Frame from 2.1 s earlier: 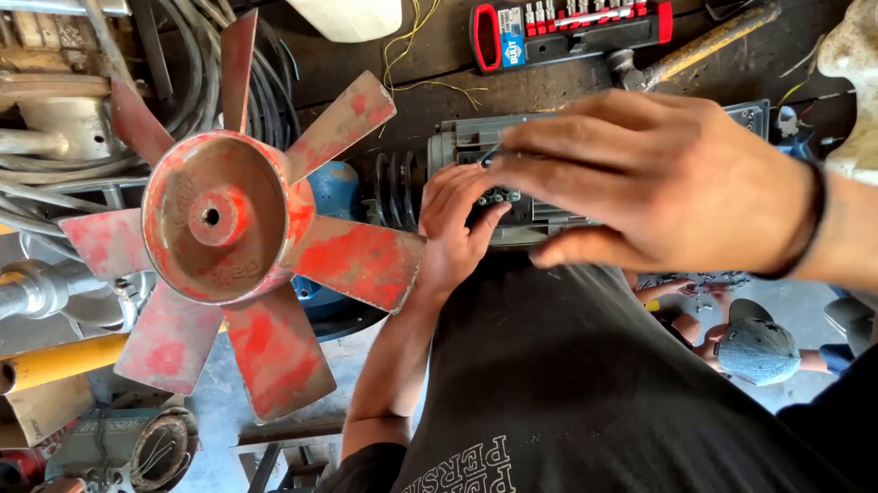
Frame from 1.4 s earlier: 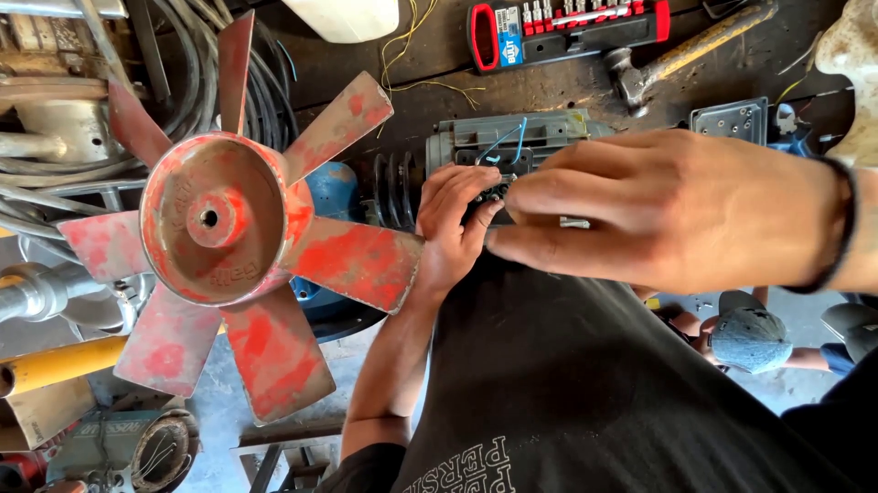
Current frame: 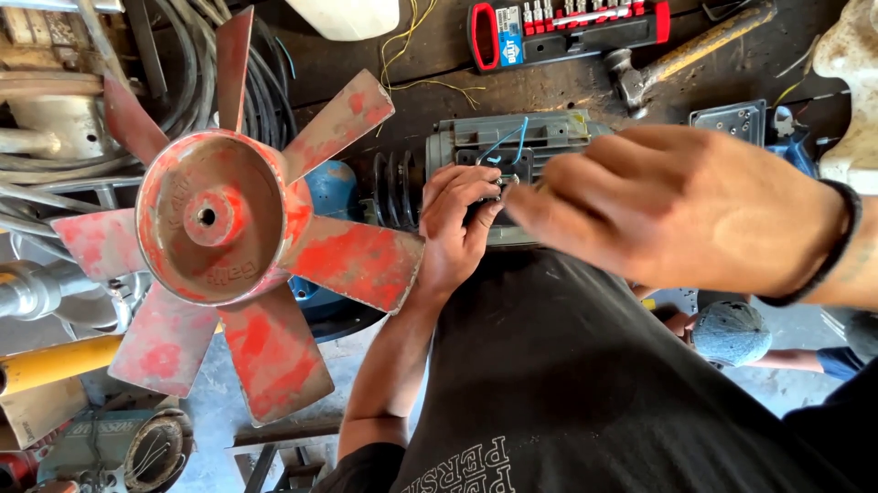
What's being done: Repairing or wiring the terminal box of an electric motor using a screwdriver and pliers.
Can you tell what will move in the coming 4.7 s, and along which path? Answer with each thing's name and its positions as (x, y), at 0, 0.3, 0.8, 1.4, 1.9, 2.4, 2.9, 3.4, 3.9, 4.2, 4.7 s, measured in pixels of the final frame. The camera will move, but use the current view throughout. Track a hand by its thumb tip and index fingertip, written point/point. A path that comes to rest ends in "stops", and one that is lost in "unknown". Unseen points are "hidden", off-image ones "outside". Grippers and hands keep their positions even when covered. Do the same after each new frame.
small green terminal block with metal studs: (503, 189) (501, 190) (506, 188) (506, 188) (511, 210) (528, 240) (530, 265) (516, 236) (520, 247) (522, 237) (547, 194)
left hand: (496, 197)/(495, 189) (498, 196)/(496, 190) (498, 195)/(496, 189) (500, 197)/(492, 191) (511, 227)/(495, 226) (532, 255)/(522, 241) (534, 285)/(515, 239) (532, 246)/(505, 240) (522, 267)/(521, 257) (525, 258)/(504, 246) (501, 205)/(473, 167)
right hand: (552, 184)/(531, 190) (553, 182)/(530, 179) (566, 223)/(518, 216) (579, 223)/(534, 204) (578, 219)/(581, 203) (534, 271)/(538, 227) (529, 250)/(515, 227) (534, 269)/(533, 216) (530, 268)/(528, 223) (534, 260)/(535, 214) (555, 210)/(563, 166)

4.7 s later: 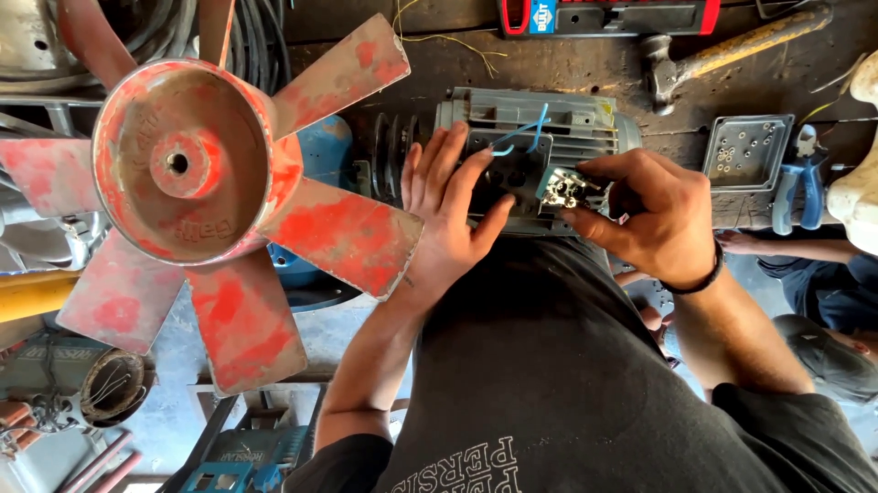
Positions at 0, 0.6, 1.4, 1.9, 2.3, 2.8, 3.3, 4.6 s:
small green terminal block with metal studs: (562, 190) (521, 190) (512, 186) (510, 184) (513, 182) (514, 178) (517, 176) (527, 174)
yellow-handled screwdriver: hidden hidden hidden hidden (625, 198) (591, 183) (556, 165) (561, 202)
right hand: (568, 208)/(586, 162) (535, 201)/(538, 157) (517, 199)/(523, 164) (514, 190)/(530, 164) (661, 216)/(645, 187) (625, 246)/(677, 226) (754, 233)/(657, 186) (560, 272)/(589, 167)

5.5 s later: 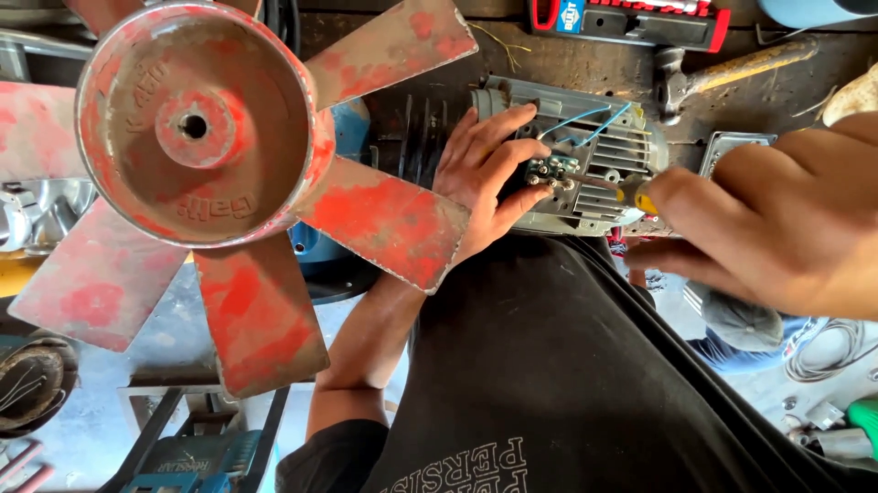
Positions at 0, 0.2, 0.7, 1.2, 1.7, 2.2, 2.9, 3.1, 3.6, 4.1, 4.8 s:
yellow-handled screwdriver: (638, 196) (630, 191) (649, 199) (662, 197) (664, 208) (647, 211) (646, 202) (647, 204) (643, 205) (636, 195) (635, 176)
left hand: (550, 184)/(543, 154) (572, 208)/(564, 149) (601, 189)/(605, 173) (594, 189)/(605, 171) (591, 186)/(608, 176) (589, 182)/(605, 170) (537, 181)/(538, 157) (537, 182)/(535, 158) (533, 181)/(539, 154) (536, 186)/(539, 156) (544, 198)/(533, 152)
right hand: (621, 275)/(686, 196) (713, 238)/(655, 200) (680, 250)/(651, 215) (653, 227)/(695, 207) (682, 228)/(687, 214) (641, 271)/(679, 188) (649, 254)/(779, 219) (646, 243)/(777, 222) (658, 257)/(738, 203) (680, 220)/(676, 200) (667, 146)/(614, 171)

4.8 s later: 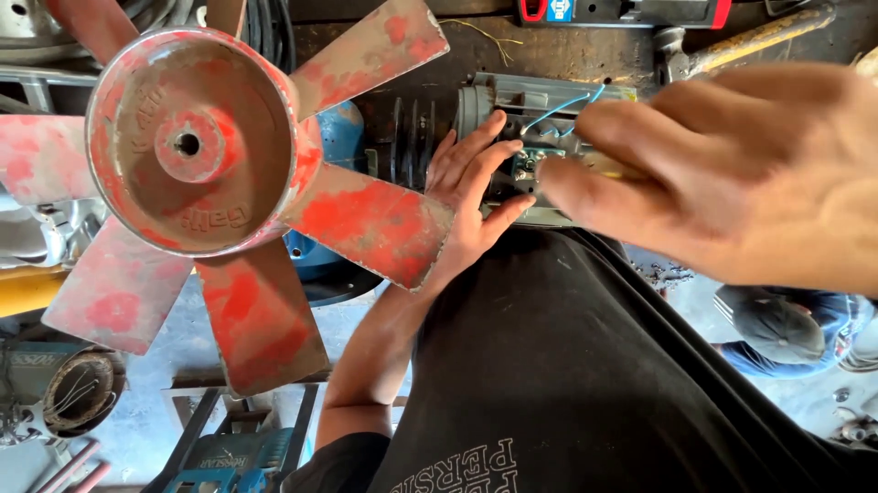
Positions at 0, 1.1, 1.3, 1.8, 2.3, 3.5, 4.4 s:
small green terminal block with metal studs: (530, 166) (555, 180) (555, 180) (555, 180) (556, 150) (574, 142) (586, 146)
yellow-handled screwdriver: (593, 166) (604, 180) (617, 171) (598, 190) (582, 193) hidden (601, 178)
left hand: (533, 192)/(518, 146) (546, 197)/(530, 140) (572, 196)/(566, 149) (569, 198)/(567, 152) (544, 179)/(571, 171) (552, 179)/(569, 173) (558, 183)/(576, 173)
right hand: (621, 133)/(572, 162) (539, 230)/(649, 201) (518, 250)/(620, 174) (586, 254)/(685, 188) (579, 264)/(640, 186) (575, 232)/(591, 202) (595, 232)/(667, 202)

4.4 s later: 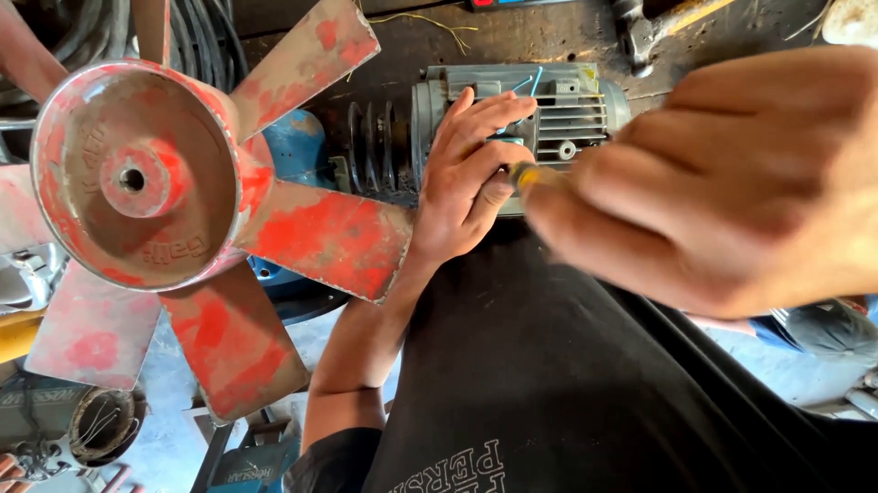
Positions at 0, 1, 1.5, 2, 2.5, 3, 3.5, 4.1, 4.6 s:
small green terminal block with metal studs: (506, 145) (506, 162) (498, 168) (507, 169) (515, 171) (523, 172) (522, 162) (521, 165) hidden
yellow-handled screwdriver: (527, 177) (536, 179) hidden hidden hidden (553, 155) (564, 152) (562, 166) (574, 174)
left hand: (507, 178)/(532, 163) (494, 177)/(536, 156) (499, 174)/(524, 160) (501, 170)/(527, 159) (497, 177)/(534, 156) (508, 176)/(548, 138) (508, 172)/(543, 135) (533, 168)/(547, 148) (530, 161)/(543, 154)
right hand: (525, 235)/(598, 194) (487, 258)/(664, 195) unknown

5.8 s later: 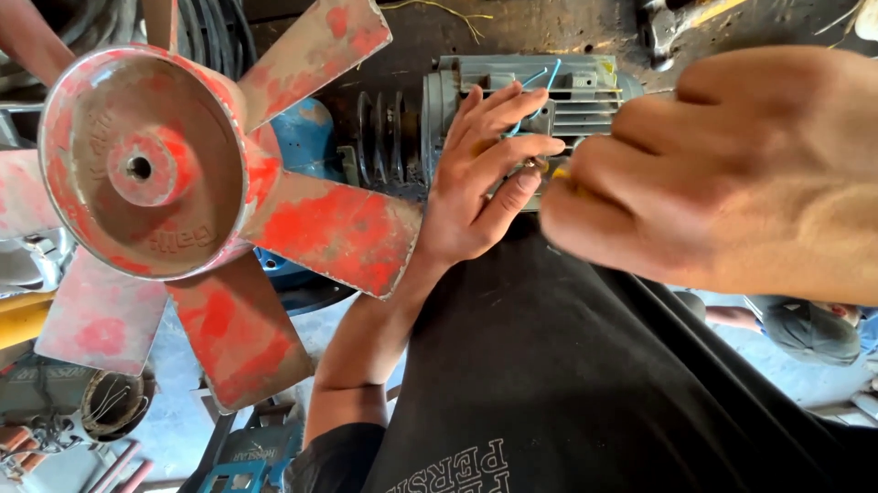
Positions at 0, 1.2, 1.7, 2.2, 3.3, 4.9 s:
yellow-handled screwdriver: (561, 175) (603, 201) (604, 225) (737, 198) (758, 19) (770, 46)
left hand: (532, 172)/(559, 147) (521, 158)/(552, 128) (523, 158)/(547, 133) (507, 177)/(521, 155) (582, 102)/(549, 106) (439, 121)/(426, 92)
right hand: (569, 168)/(589, 179) (647, 207)/(571, 238) (568, 183)/(590, 245) (736, 212)/(773, 216) (805, 24)/(803, 5) (696, 160)/(698, 150)

